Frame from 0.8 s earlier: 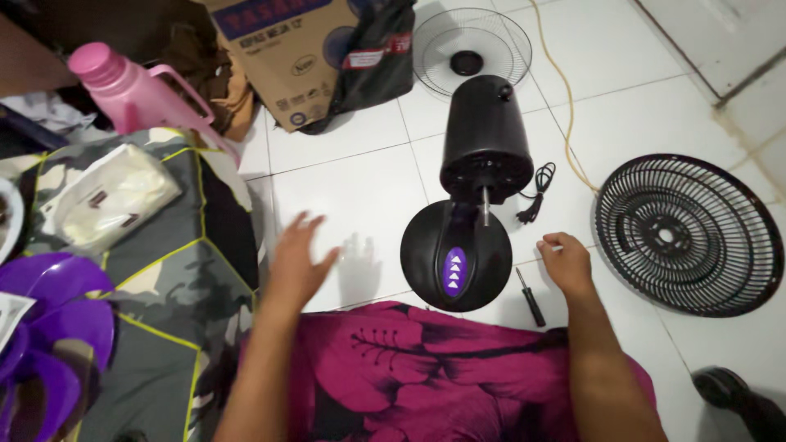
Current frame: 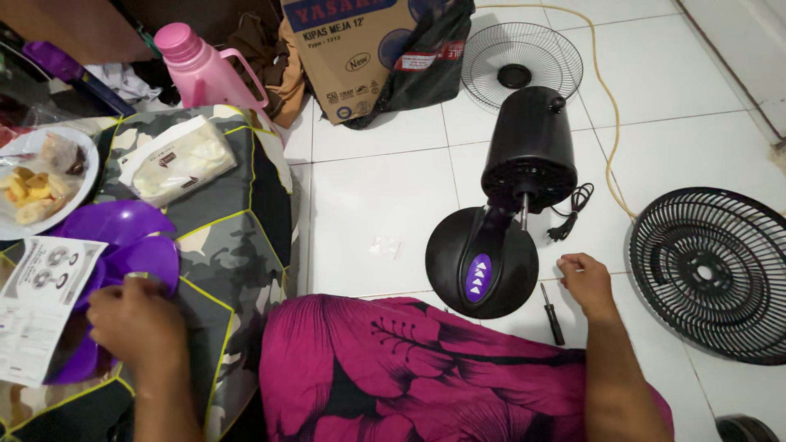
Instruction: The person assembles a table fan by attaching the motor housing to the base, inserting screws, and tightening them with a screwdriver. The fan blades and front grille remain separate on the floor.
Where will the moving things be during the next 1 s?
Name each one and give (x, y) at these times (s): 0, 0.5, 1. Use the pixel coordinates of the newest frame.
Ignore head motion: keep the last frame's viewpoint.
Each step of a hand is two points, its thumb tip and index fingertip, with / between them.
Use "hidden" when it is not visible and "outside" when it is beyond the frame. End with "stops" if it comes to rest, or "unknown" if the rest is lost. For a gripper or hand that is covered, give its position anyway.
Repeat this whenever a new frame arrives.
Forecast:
purple fan blade: (92, 280) (181, 278) (369, 249)
left hand: (150, 291)/(148, 289) (259, 294)/(267, 288) (418, 314)/(421, 305)
right hand: (559, 261)/(561, 260) (554, 265)/(553, 267) (449, 246)/(423, 232)

